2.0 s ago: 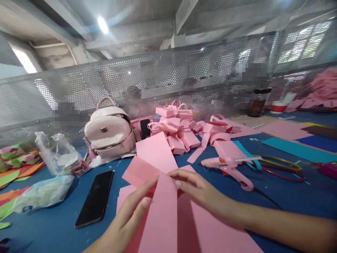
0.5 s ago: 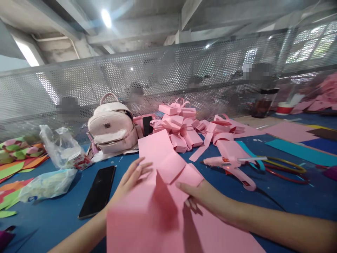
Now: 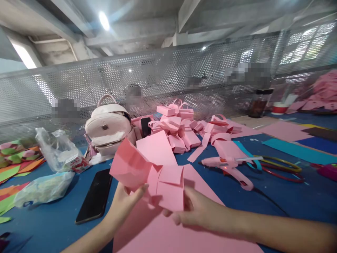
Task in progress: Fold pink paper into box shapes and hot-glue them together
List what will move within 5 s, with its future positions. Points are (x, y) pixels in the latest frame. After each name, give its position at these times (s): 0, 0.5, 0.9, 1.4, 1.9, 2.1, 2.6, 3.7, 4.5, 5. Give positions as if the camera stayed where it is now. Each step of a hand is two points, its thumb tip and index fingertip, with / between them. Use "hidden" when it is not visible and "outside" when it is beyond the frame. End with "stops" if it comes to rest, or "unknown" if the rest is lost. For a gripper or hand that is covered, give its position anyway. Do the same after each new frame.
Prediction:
creased pink paper box piece: (150, 181) (155, 192) (162, 200) (165, 182) (164, 182) (162, 169) (164, 181) (162, 179) stops
left hand: (146, 178)/(142, 175) (144, 177)/(140, 175) (138, 179)/(127, 155) (171, 233)/(167, 201) (156, 193)/(159, 197) (154, 184)/(156, 177) (149, 185)/(143, 162) (156, 189)/(158, 181) (157, 188)/(159, 179) (156, 190)/(157, 183)
right hand: (170, 218)/(163, 197) (176, 193)/(180, 189) (179, 208)/(170, 211) (178, 192)/(177, 196) (177, 186)/(176, 194) (177, 180)/(171, 179) (175, 186)/(173, 152) (175, 188)/(167, 180) (173, 191)/(166, 183) (171, 188)/(168, 182)

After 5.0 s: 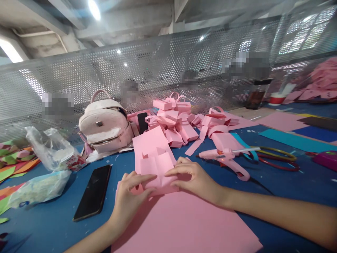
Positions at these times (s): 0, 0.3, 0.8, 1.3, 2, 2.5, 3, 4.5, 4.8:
left hand: (153, 184)/(154, 177) (154, 186)/(155, 181) (155, 186)/(156, 183) (160, 187)/(159, 187) (159, 188)/(162, 186) (161, 188)/(163, 189) (162, 189)/(164, 184) (159, 185)/(164, 191) (155, 184)/(158, 192)
right hand: (168, 183)/(165, 176) (169, 185)/(166, 179) (170, 184)/(166, 182) (170, 185)/(168, 177) (170, 187)/(171, 177) (169, 187)/(171, 189) (165, 192)/(165, 187) (164, 184)/(169, 189) (167, 183)/(172, 185)

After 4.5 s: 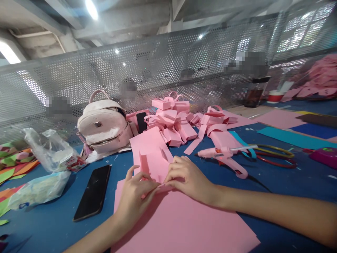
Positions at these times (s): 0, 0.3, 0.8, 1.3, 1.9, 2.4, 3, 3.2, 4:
creased pink paper box piece: (158, 174) (157, 174) (157, 174) (156, 175) (159, 176) (158, 175) (157, 180) (157, 179) (158, 185)
left hand: (158, 183)/(162, 190) (153, 183)/(157, 191) (151, 183)/(150, 190) (156, 183)/(159, 191) (153, 179)/(150, 189) (159, 188)/(156, 195) (153, 191)/(149, 198) (152, 198)/(150, 198) (161, 206)/(162, 212)
right hand: (163, 183)/(167, 188) (166, 182)/(171, 184) (171, 177)/(177, 182) (161, 184)/(164, 188) (168, 175)/(174, 179) (167, 184)/(171, 187) (166, 185)/(172, 188) (170, 182)/(174, 186) (171, 207)/(170, 202)

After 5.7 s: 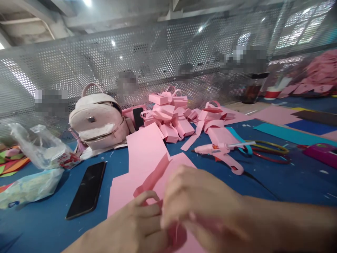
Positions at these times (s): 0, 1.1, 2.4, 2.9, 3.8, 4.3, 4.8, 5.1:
creased pink paper box piece: (160, 188) (173, 208) (180, 238) (182, 236) (170, 204) (177, 219) (175, 217) (177, 219)
left hand: (170, 238)/(162, 246) (147, 192)/(151, 203) (157, 201)/(155, 186) (153, 203)/(152, 188) (143, 188)/(148, 190) (141, 190)/(146, 192) (142, 193)/(147, 193) (142, 191)/(149, 188)
right hand: (176, 196)/(162, 207) (171, 183)/(168, 184) (180, 199)/(176, 197) (182, 194)/(179, 195) (171, 179)/(169, 184) (177, 180)/(174, 185) (171, 180)/(167, 188) (175, 183)/(169, 186)

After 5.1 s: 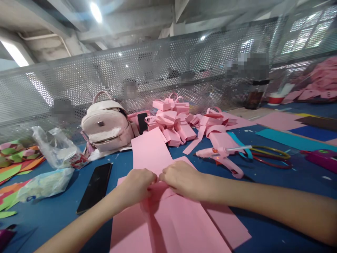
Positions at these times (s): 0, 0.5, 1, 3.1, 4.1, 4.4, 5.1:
creased pink paper box piece: (178, 216) (173, 207) (170, 212) (160, 177) (156, 171) stops
left hand: (146, 189)/(152, 188) (144, 182)/(147, 177) (143, 204)/(145, 186) (155, 186)/(153, 196) (152, 192)/(150, 195) (155, 190)/(149, 195) (157, 191)/(153, 197)
right hand: (177, 183)/(171, 185) (174, 170)/(174, 175) (166, 180)/(174, 186) (163, 200)/(161, 207) (177, 188)/(174, 197) (176, 188)/(174, 195) (180, 187)/(180, 196)

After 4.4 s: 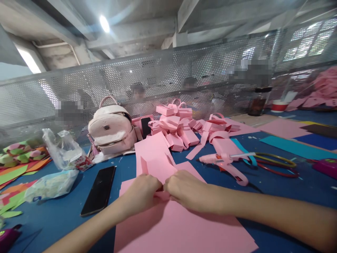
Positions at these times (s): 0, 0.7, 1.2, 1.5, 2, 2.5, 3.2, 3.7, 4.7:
left hand: (159, 195)/(153, 200) (160, 195)/(156, 201) (158, 197)/(157, 201) (160, 196)/(157, 201) (154, 197)/(158, 199) (161, 201)/(158, 203) (163, 200)/(157, 205) (161, 202)/(157, 207) (160, 203)/(158, 207)
right hand: (179, 193)/(178, 200) (183, 193)/(183, 201) (181, 195)/(177, 202) (179, 195)/(174, 201) (177, 194)/(180, 199) (181, 195)/(184, 202) (174, 200)/(177, 203) (180, 201)/(184, 206) (180, 200)/(183, 205)

